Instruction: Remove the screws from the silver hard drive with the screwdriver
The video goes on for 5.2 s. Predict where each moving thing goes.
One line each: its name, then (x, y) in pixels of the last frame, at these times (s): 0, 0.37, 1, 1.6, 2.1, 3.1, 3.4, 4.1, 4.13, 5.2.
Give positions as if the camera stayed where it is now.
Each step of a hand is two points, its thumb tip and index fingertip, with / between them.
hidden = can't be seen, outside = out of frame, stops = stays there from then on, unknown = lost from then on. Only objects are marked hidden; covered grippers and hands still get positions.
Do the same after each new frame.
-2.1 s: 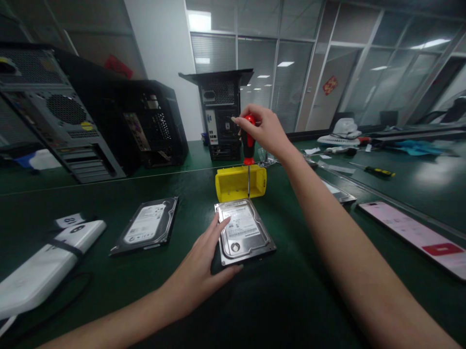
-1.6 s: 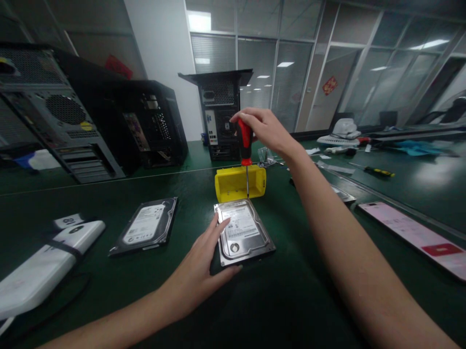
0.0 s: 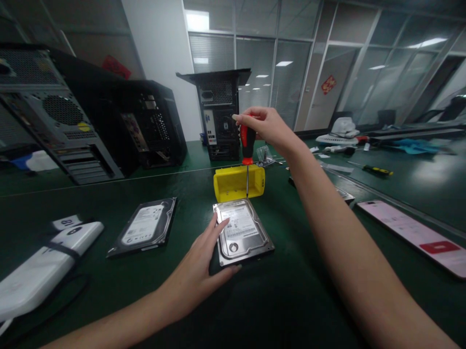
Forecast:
left hand: (234, 265)/(227, 219) (234, 266)/(228, 222) (236, 266)/(228, 239) (235, 267)/(232, 252) (234, 267)/(233, 250) stops

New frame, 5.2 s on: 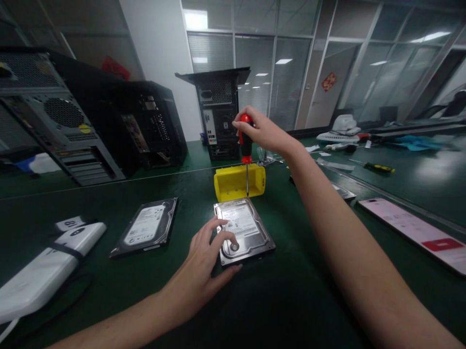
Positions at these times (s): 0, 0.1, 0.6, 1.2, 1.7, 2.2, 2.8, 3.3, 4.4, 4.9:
left hand: (232, 265)/(236, 246) (231, 264)/(236, 246) (232, 265)/(235, 250) (232, 265)/(236, 248) (233, 265)/(235, 249) (233, 265)/(235, 250) (232, 265)/(234, 248) (234, 262)/(225, 217) (235, 263)/(233, 223) (234, 264)/(233, 223)
right hand: (235, 125)/(236, 125) (235, 124)/(236, 124) (234, 124)/(235, 125) (238, 118)/(235, 123) (234, 118)/(238, 128) (233, 113)/(235, 128) (230, 115)/(241, 128) (231, 115)/(241, 128) (234, 117)/(233, 126) (241, 112)/(231, 124)

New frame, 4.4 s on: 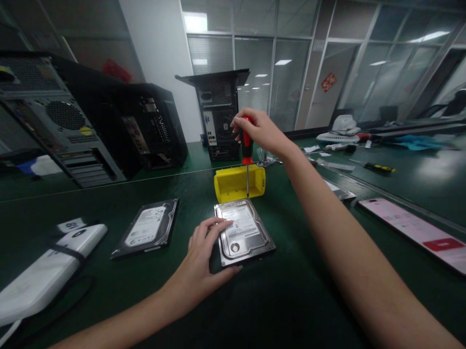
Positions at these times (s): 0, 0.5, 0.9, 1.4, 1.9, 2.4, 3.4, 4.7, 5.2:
right hand: (234, 119)/(233, 128) (240, 114)/(230, 126) (232, 116)/(237, 125) (244, 98)/(236, 127) (233, 116)/(231, 128) (234, 110)/(236, 128) (232, 119)/(236, 127) (232, 117)/(239, 127) (243, 99)/(235, 128)

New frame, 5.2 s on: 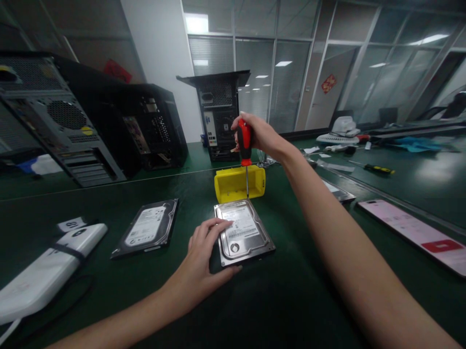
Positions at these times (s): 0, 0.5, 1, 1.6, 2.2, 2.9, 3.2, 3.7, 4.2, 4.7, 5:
right hand: (244, 100)/(235, 129) (232, 119)/(242, 128) (236, 112)/(237, 129) (235, 116)/(239, 130) stops

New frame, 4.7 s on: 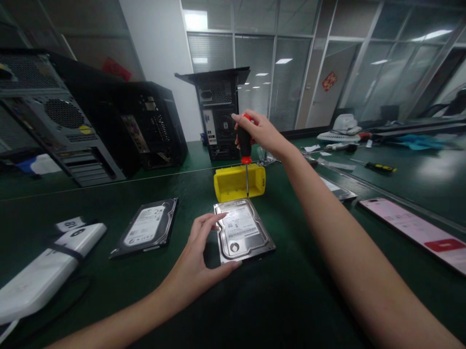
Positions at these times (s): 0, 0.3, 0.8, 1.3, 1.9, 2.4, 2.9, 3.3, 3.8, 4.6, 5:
right hand: (234, 113)/(238, 128) (235, 113)/(239, 127) (241, 113)/(231, 120) (230, 119)/(235, 123) (231, 120)/(230, 123) (234, 114)/(236, 123) (233, 119)/(241, 124) (229, 126)/(241, 125) (235, 121)/(238, 128) (233, 117)/(236, 127) (231, 116)/(238, 127)

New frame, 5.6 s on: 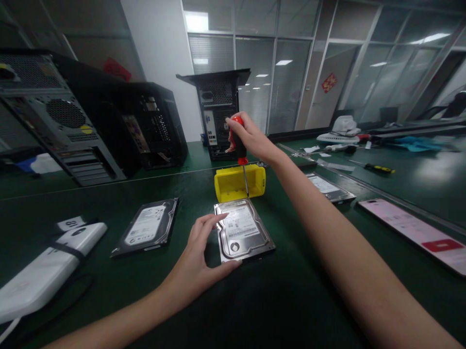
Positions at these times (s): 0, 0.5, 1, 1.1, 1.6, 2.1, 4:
right hand: (226, 119)/(231, 125) (226, 118)/(231, 125) (226, 118)/(230, 126) (225, 118)/(230, 125) (223, 119)/(228, 126) (223, 120)/(228, 126) (216, 125)/(223, 129)

